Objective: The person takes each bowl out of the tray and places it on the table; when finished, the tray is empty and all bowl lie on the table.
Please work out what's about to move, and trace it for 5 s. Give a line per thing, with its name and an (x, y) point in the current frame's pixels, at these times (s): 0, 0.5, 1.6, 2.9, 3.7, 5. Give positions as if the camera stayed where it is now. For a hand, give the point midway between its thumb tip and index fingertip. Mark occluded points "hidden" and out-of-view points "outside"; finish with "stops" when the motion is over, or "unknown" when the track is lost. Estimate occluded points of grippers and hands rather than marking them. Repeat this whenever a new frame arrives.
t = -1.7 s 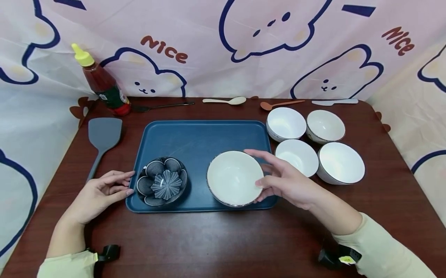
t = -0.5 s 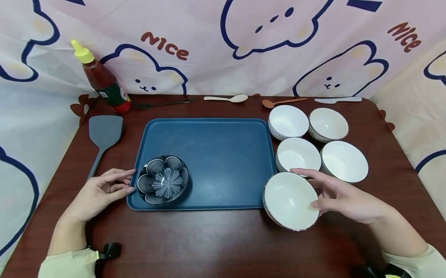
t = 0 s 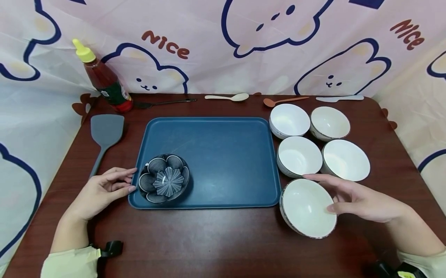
right hand: (313, 192) (315, 190) (319, 189) (298, 165) (236, 152) (178, 161)

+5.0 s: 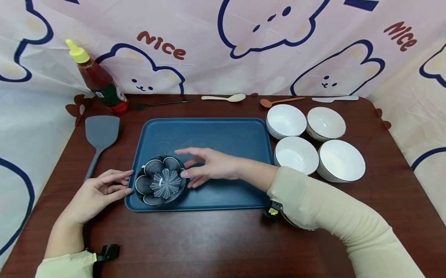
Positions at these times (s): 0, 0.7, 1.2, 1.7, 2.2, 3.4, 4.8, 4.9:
dark blue flower-patterned bowl: (161, 181) (162, 182) (170, 175) (188, 176) (209, 178) (296, 182) (372, 205) (372, 207)
right hand: (175, 163) (170, 167) (179, 162) (199, 161) (221, 161) (310, 166) (375, 186) (374, 188)

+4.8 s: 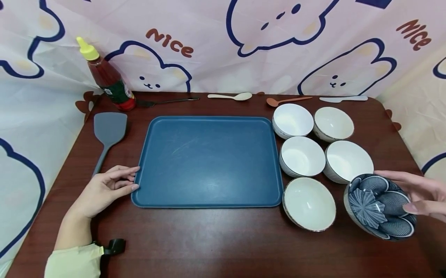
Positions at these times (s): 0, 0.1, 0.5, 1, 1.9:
dark blue flower-patterned bowl: (380, 207) (380, 209) (373, 212) (369, 214) (364, 212)
right hand: (384, 188) (383, 190) (379, 196) (375, 197) (373, 195)

